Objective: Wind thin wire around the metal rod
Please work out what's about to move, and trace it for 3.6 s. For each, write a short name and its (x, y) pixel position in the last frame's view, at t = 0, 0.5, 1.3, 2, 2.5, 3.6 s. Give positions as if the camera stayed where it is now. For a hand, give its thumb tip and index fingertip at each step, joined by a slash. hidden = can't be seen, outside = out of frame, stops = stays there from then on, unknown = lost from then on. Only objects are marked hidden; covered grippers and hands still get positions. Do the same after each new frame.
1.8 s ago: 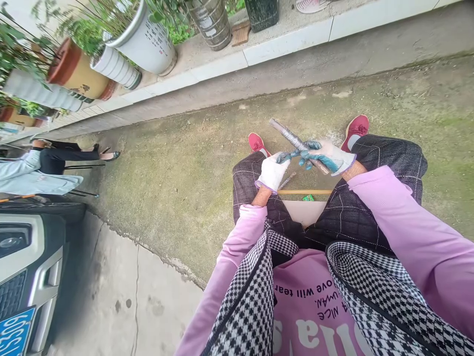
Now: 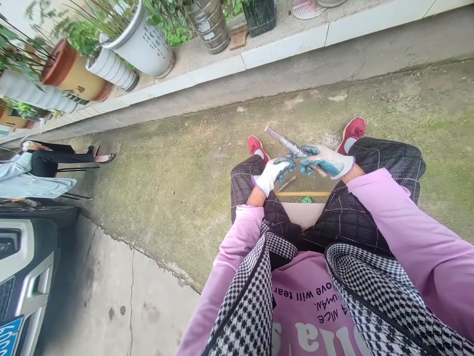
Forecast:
right hand: (296, 166)/(297, 159) (294, 164)/(298, 159) (293, 164)/(300, 158) (293, 161)/(300, 156) (298, 159)/(302, 156) (304, 161)/(307, 158)

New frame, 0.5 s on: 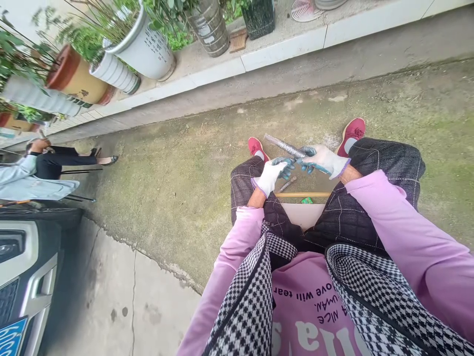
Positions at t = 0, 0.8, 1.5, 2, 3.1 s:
right hand: (294, 165)/(298, 159) (293, 165)/(299, 159) (292, 162)/(299, 157) (297, 160)/(302, 157) (303, 162)/(307, 159)

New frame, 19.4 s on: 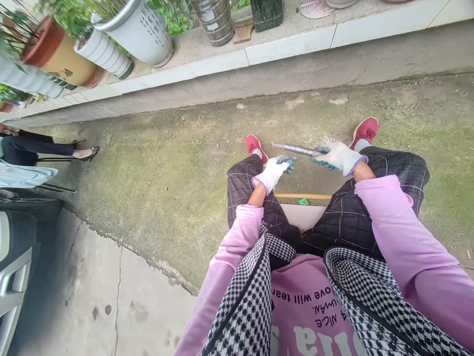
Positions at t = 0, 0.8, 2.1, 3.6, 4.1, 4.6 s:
wire-wrapped metal rod: (305, 151) (311, 166) (304, 157) (276, 153) (273, 154) (291, 176)
left hand: (292, 164)/(294, 161) (294, 167)/(295, 164) (296, 166)/(293, 164) (289, 151)/(284, 157) (287, 155)/(280, 160) (294, 185)/(290, 181)
right hand: (308, 163)/(313, 161) (309, 172)/(318, 170) (304, 164)/(311, 164) (295, 164)/(293, 160) (290, 178)/(296, 177) (308, 157)/(313, 160)

